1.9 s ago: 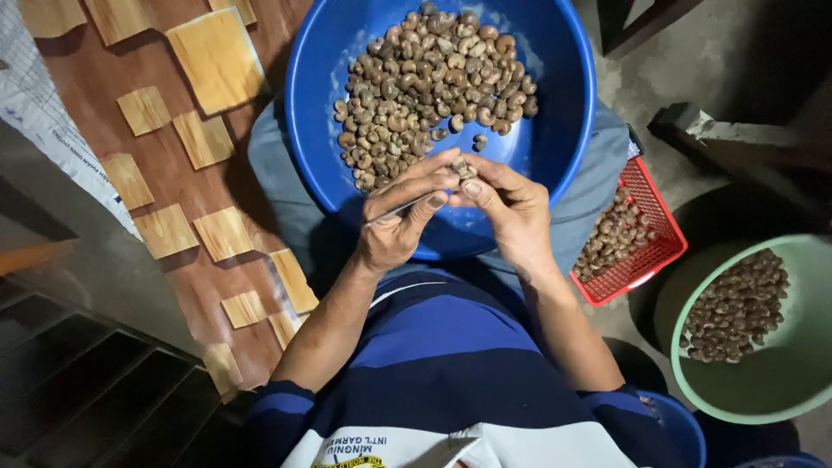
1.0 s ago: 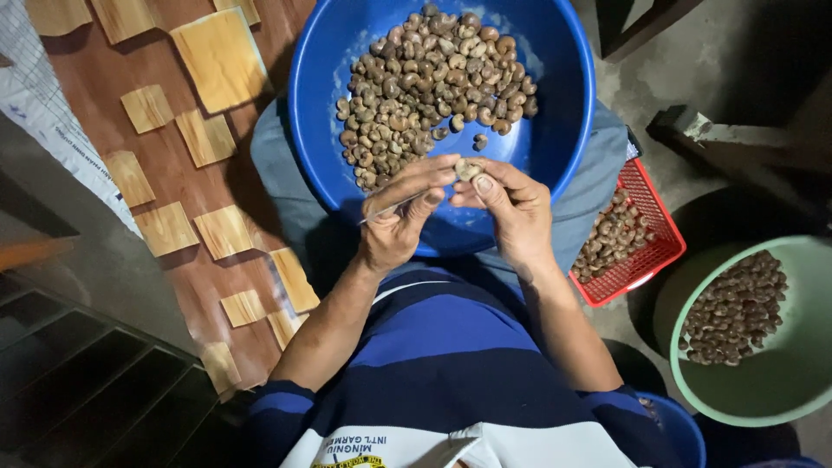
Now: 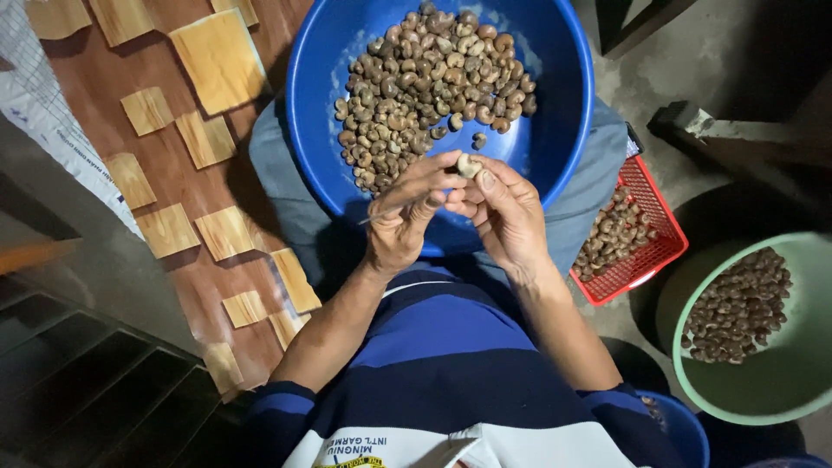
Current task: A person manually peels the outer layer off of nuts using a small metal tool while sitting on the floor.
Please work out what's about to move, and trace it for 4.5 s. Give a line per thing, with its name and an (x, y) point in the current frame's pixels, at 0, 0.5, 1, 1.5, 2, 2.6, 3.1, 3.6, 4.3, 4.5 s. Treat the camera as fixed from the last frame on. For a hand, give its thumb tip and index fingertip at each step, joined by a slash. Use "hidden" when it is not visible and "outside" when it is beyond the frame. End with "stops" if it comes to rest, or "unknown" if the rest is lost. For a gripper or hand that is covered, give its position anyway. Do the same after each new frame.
right hand: (485, 177)/(469, 160) (467, 185)/(463, 163) (459, 184)/(463, 164) (460, 186)/(464, 171) (461, 187)/(466, 167) (462, 185)/(460, 157) (465, 182)/(466, 154) (465, 190)/(467, 158) (468, 193)/(474, 161) (469, 195)/(476, 162)

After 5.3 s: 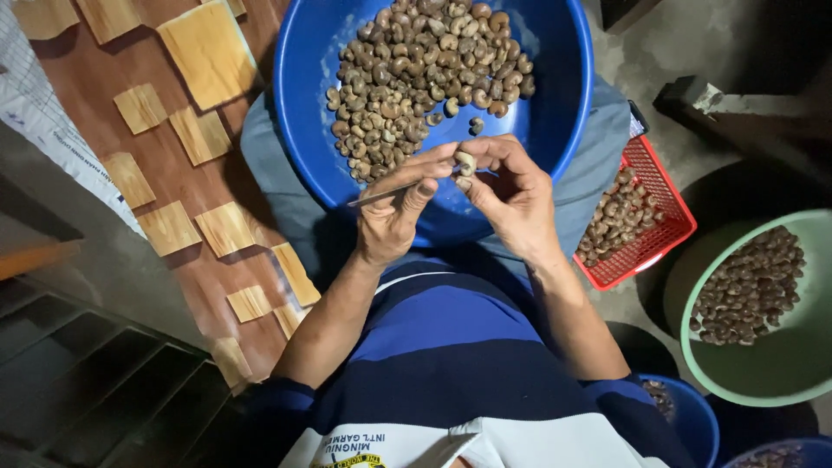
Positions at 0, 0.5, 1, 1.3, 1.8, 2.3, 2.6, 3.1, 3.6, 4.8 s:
small metal peeling knife: (393, 192) (401, 181) (370, 154) (361, 153) (355, 164) (352, 171) (375, 191) (386, 187) (385, 187) (379, 183)
pale mottled cashew nut: (464, 162) (492, 163) hidden hidden hidden hidden hidden hidden hidden hidden
cream cashew nut: hidden hidden hidden hidden hidden (424, 135) (443, 137) (453, 157) stops
left hand: (434, 180)/(451, 168) (440, 168)/(450, 163) (389, 148)/(396, 131) (383, 147)/(391, 134) (377, 158)/(385, 147) (380, 158)/(393, 145) (419, 173)/(426, 157) (427, 171)/(437, 154) (429, 170)/(438, 159) (419, 168)/(431, 158)
right hand: (459, 177)/(466, 143) (490, 172)/(490, 148) (646, 216)/(652, 211) (658, 166)/(668, 158) (465, 118)/(459, 98) (433, 141)/(428, 125) (458, 147)/(449, 128) (471, 164)/(453, 137) (472, 160)/(454, 142) (465, 173)/(458, 152)

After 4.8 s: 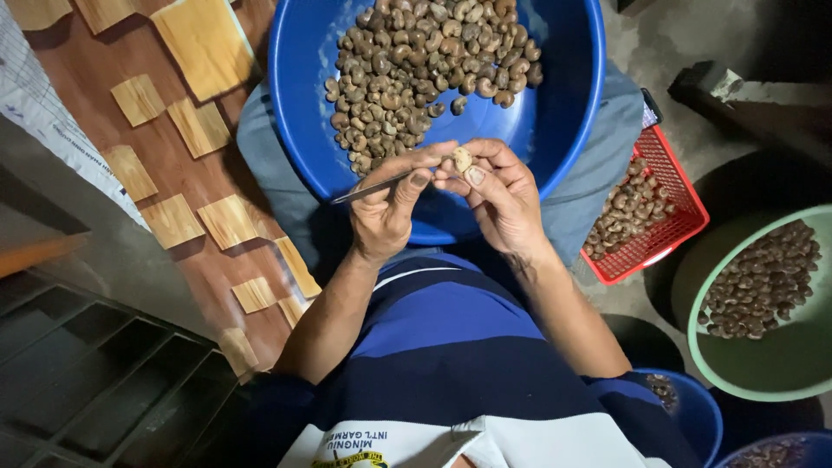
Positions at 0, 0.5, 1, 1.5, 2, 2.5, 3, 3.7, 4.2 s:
small metal peeling knife: (381, 186) (387, 191) (386, 190) (394, 192) (400, 188) (389, 188) (394, 202) (394, 195) (399, 203)
left hand: (422, 170)/(436, 159) (433, 173)/(450, 165) (428, 174)/(447, 167) (438, 178)/(454, 170) (442, 176)/(453, 169) (433, 172)/(443, 161) (444, 180)/(452, 166) (436, 175)/(449, 162) (446, 183)/(461, 168)
right hand: (472, 172)/(465, 150) (462, 176)/(467, 153) (452, 179)/(461, 157) (451, 180)/(471, 152) (452, 178)/(474, 141) stops

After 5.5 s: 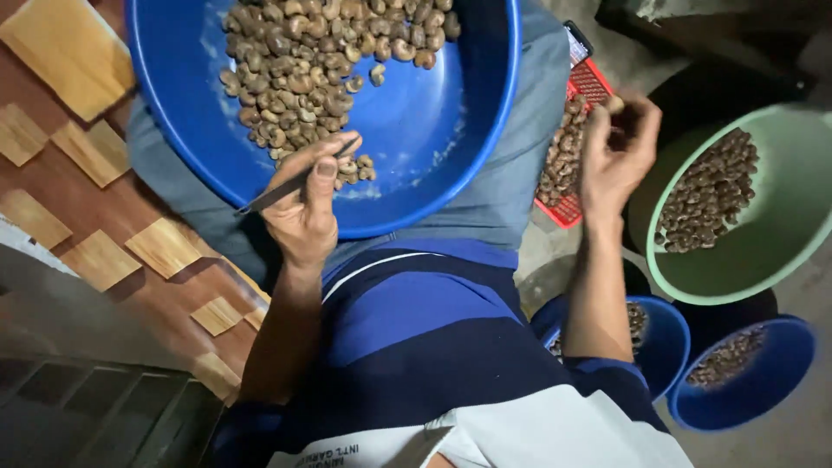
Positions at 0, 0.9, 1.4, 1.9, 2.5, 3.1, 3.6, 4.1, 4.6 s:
small metal peeling knife: (294, 183) (256, 188) (260, 184) (260, 212) (288, 213) (280, 213) (291, 214) (287, 211) (285, 207)
grey-brown cashew nut: (377, 74) hidden hidden (355, 133) (368, 141) (366, 135) (369, 137) (368, 143) (368, 144)
left hand: (329, 156)/(342, 144) (291, 171)/(291, 151) (290, 171)/(293, 150) (307, 180)/(310, 158) (329, 176)/(335, 155) (324, 177)/(334, 155) (336, 179)/(345, 158) (334, 180)/(341, 158) (328, 177)/(337, 156)
right hand: (599, 110)/(613, 102) (365, 81)/(352, 65) (357, 95)/(359, 76) (358, 151)/(356, 113) (368, 158)/(373, 120) (376, 148)/(367, 114) (383, 148)/(364, 120) (382, 149)/(359, 125) (382, 151)/(359, 128)

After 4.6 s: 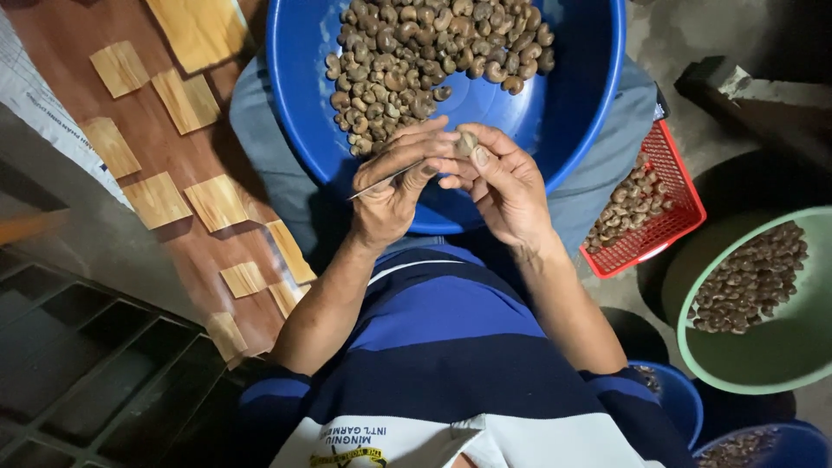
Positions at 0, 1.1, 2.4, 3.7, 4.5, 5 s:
right hand: (480, 152)/(462, 128) (469, 149)/(468, 123) (475, 157)/(474, 136) (453, 165)/(466, 134) (461, 166)/(467, 140) (461, 160)/(467, 138)

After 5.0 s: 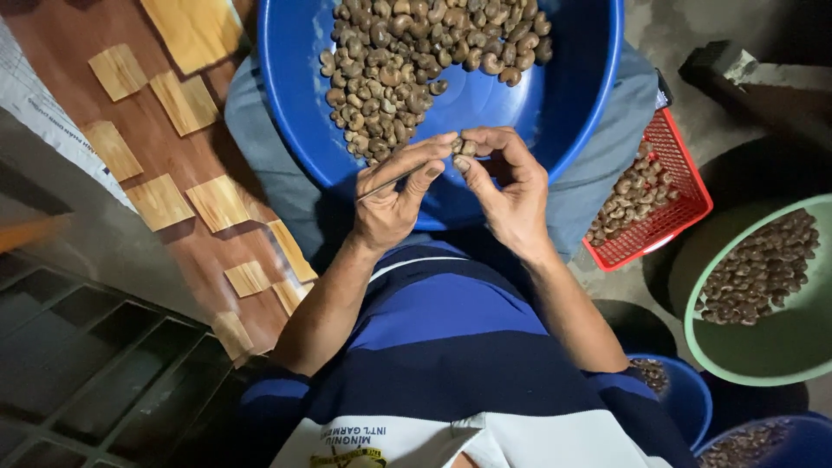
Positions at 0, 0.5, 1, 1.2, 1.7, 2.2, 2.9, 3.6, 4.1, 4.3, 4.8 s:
small metal peeling knife: (395, 181) (408, 190) (407, 194) (409, 192) (398, 188) (400, 186) (398, 188) (387, 174) (394, 180) (381, 172) (379, 147)
grey-brown cashew nut: (464, 147) (469, 143) (467, 143) (471, 146) (471, 142) (472, 143) (467, 146) (461, 146) (462, 146) (573, 141) hidden
left hand: (437, 162)/(449, 149) (448, 161)/(459, 144) (447, 166)/(459, 151) (445, 165)/(458, 147) (443, 162)/(451, 146) (449, 162)/(458, 145) (440, 159)/(454, 143) (431, 151)/(446, 139) (443, 162)/(450, 150) (432, 158)/(436, 153) (407, 141)/(414, 124)
right hand: (458, 157)/(464, 134) (463, 151)/(476, 128) (460, 151)/(473, 132) (463, 150)/(471, 135) (464, 151)/(477, 133) (465, 156)/(478, 140) (455, 156)/(469, 139) (454, 158)/(460, 146) (456, 156)/(464, 146) (572, 144)/(587, 131) (639, 212)/(653, 210)

